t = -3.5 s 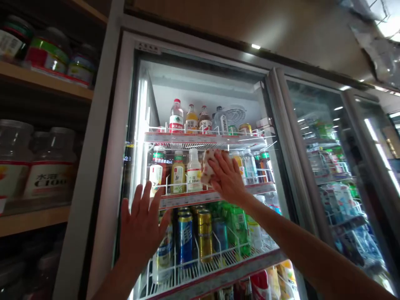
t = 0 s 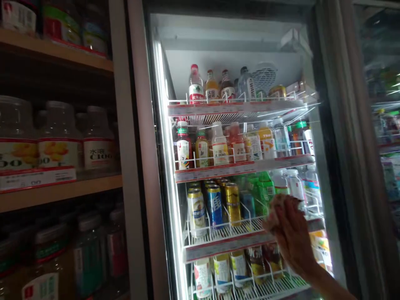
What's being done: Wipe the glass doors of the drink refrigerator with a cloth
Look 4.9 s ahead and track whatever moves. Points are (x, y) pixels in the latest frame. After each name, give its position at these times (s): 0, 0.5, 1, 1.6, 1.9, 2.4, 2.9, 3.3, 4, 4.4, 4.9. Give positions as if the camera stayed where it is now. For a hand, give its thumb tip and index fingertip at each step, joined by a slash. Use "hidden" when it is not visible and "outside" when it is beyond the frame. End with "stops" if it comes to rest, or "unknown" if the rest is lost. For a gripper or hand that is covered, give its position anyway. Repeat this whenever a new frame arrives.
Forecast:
beige patterned cloth: (279, 210) (263, 221) (266, 250) (315, 231) (307, 229) (325, 238) (313, 225) (269, 224) (338, 223) (253, 155) (259, 131)
right hand: (278, 224)/(281, 206) (271, 239)/(267, 221) (275, 263)/(268, 242) (295, 248)/(303, 230) (294, 245)/(298, 226) (316, 250)/(321, 229) (303, 241)/(307, 223) (277, 234)/(276, 215) (330, 228)/(341, 213) (267, 161)/(268, 139) (266, 134)/(266, 113)

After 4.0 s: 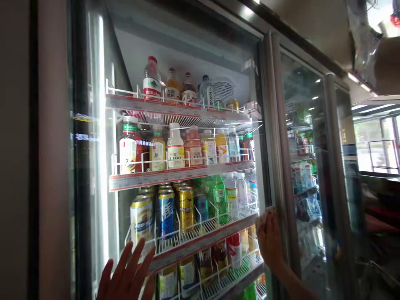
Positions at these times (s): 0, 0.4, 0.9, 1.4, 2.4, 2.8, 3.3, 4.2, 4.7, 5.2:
beige patterned cloth: (265, 218) (203, 161) (210, 139) (194, 113) (248, 117) (207, 100) (191, 131) (216, 162) (221, 139) (224, 129)
left hand: (151, 275)/(155, 254) (149, 197)/(139, 170) (144, 167)/(134, 142) (138, 160)/(128, 138) (129, 153)/(114, 130) (128, 154)/(115, 130) (131, 155)/(121, 134) (146, 170)/(134, 143) (146, 170)/(132, 143) (148, 172)/(136, 145)
right hand: (261, 223)/(267, 210) (216, 167)/(218, 147) (217, 141)/(217, 123) (190, 124)/(187, 107) (237, 123)/(243, 111) (197, 116)/(200, 100) (197, 145)/(194, 127) (226, 166)/(226, 148) (217, 148)/(219, 130) (211, 150)/(215, 129)

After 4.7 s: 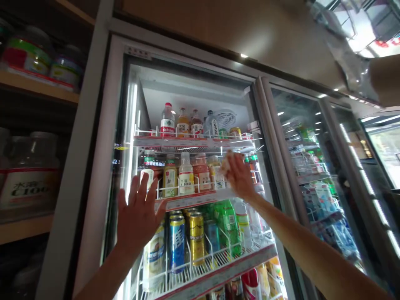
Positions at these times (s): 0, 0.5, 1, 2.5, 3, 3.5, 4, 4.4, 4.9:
beige patterned cloth: (227, 165) (229, 157) (214, 214) (227, 228) (214, 260) (215, 200) (172, 165) (129, 178) (199, 150)
left hand: (164, 198)/(156, 176) (166, 199)/(158, 177) (166, 231)/(164, 209) (171, 268)/(169, 244) (170, 269)/(169, 246) (171, 271)/(168, 245) (137, 268)/(132, 242) (91, 292)/(87, 262) (143, 198)/(136, 173)
right hand: (225, 174)/(225, 157) (219, 176)/(221, 158) (227, 217)/(226, 199) (225, 250)/(222, 227) (226, 263)/(222, 240) (213, 212)/(213, 193) (168, 188)/(168, 168) (131, 199)/(123, 179) (198, 158)/(198, 142)

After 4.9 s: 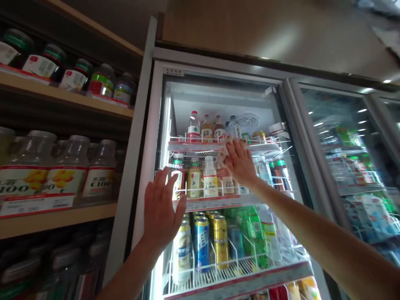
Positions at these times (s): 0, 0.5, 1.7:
beige patterned cloth: (225, 155) (258, 165) (267, 242)
left hand: (181, 196)/(177, 174) (194, 186)/(190, 168) (202, 253)/(202, 229)
right hand: (224, 162)/(224, 147) (258, 176)/(261, 159) (261, 263)/(268, 239)

